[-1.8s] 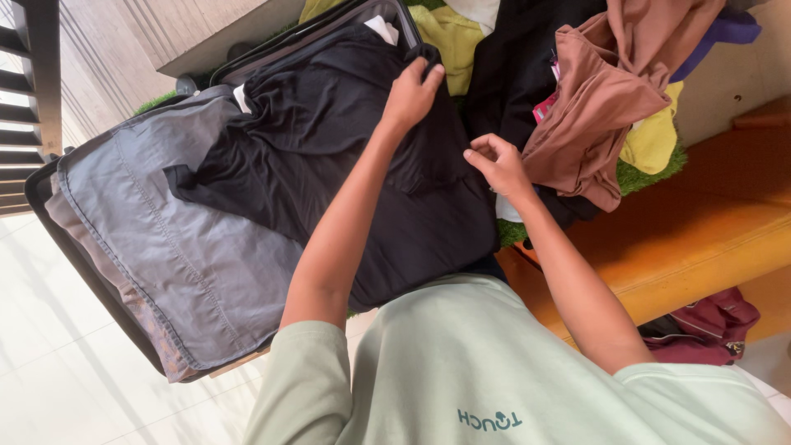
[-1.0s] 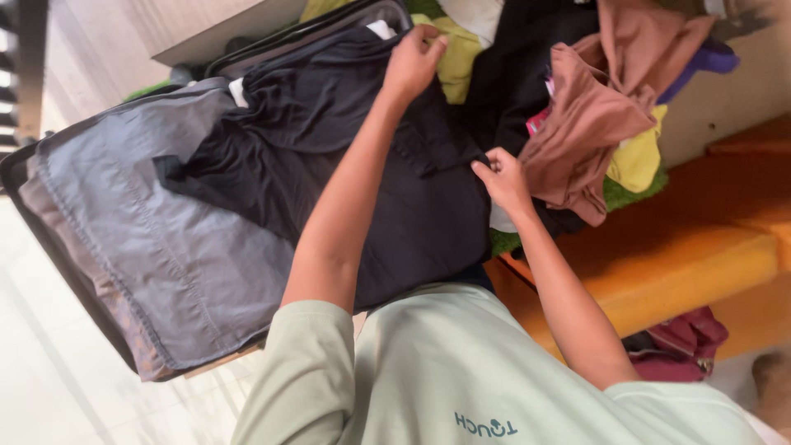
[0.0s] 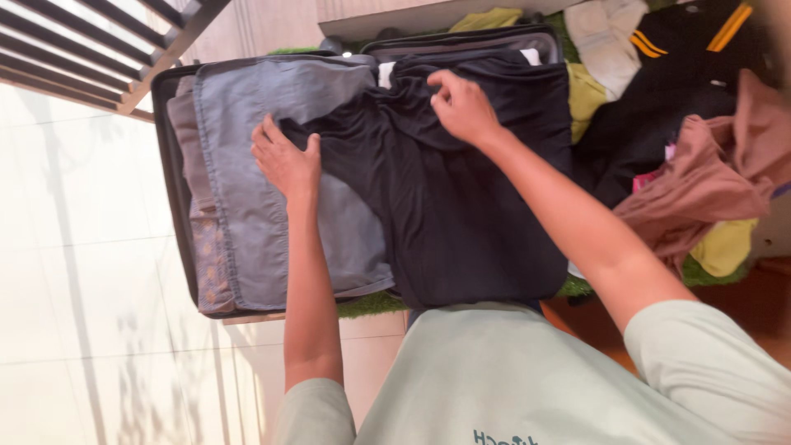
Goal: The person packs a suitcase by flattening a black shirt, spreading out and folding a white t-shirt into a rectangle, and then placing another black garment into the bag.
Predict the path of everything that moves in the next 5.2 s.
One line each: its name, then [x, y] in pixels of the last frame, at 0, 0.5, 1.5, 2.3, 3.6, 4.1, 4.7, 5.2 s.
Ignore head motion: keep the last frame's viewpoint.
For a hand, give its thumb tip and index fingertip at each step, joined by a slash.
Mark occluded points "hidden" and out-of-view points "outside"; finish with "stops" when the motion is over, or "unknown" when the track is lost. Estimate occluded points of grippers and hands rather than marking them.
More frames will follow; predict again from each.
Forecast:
black t-shirt: [460, 179] [447, 172] [458, 168] [458, 168] [474, 163] [474, 144] [479, 123] [486, 146]
left hand: [313, 135]/[283, 125] [276, 137]/[269, 140] [330, 145]/[313, 144] [330, 188]/[321, 181] [399, 76]/[384, 50] [400, 44]/[395, 38] [393, 6]/[388, 0] [496, 120]/[493, 99]
right hand: [434, 100]/[432, 84] [394, 58]/[395, 54] [330, 114]/[333, 122] [311, 165]/[311, 158] [486, 75]/[489, 58] [522, 46]/[530, 43] outside [590, 104]/[578, 108]

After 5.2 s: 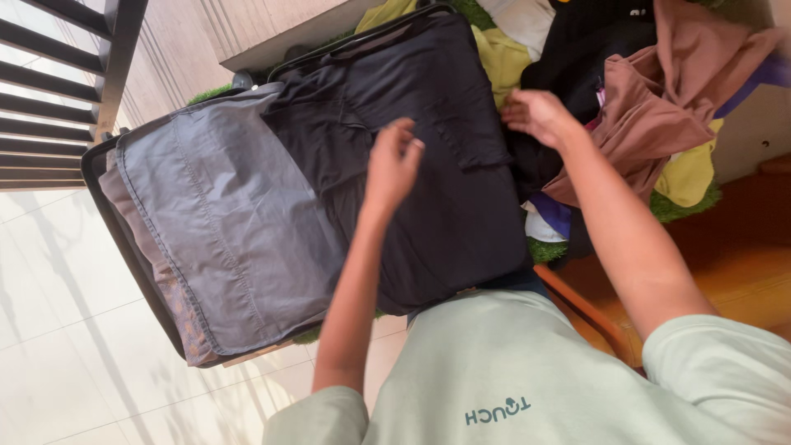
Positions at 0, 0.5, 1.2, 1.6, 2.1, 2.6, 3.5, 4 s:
black t-shirt: [414, 167] [425, 186] [423, 190] [433, 183] [438, 175] [430, 171] [420, 185] [421, 181]
left hand: [415, 140]/[407, 120] [501, 158]/[484, 138] [449, 145]/[473, 145] [492, 115]/[472, 99] [432, 80]/[426, 90] [466, 95]/[432, 96] [434, 89]/[426, 97] [434, 89]/[425, 97]
right hand: [516, 88]/[507, 93] [519, 125]/[501, 137] [468, 156]/[477, 146] [464, 161]/[475, 142] [481, 163]/[478, 139] [531, 207]/[524, 189] [497, 288]/[512, 284] [495, 295]/[504, 300]

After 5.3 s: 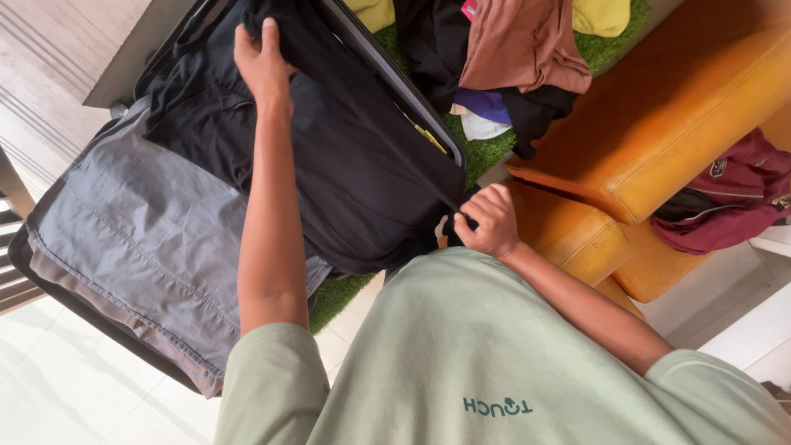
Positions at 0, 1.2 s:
left hand: [271, 21]/[273, 35] [312, 175]/[287, 168]
right hand: [462, 211]/[469, 212] [459, 188]/[466, 181]

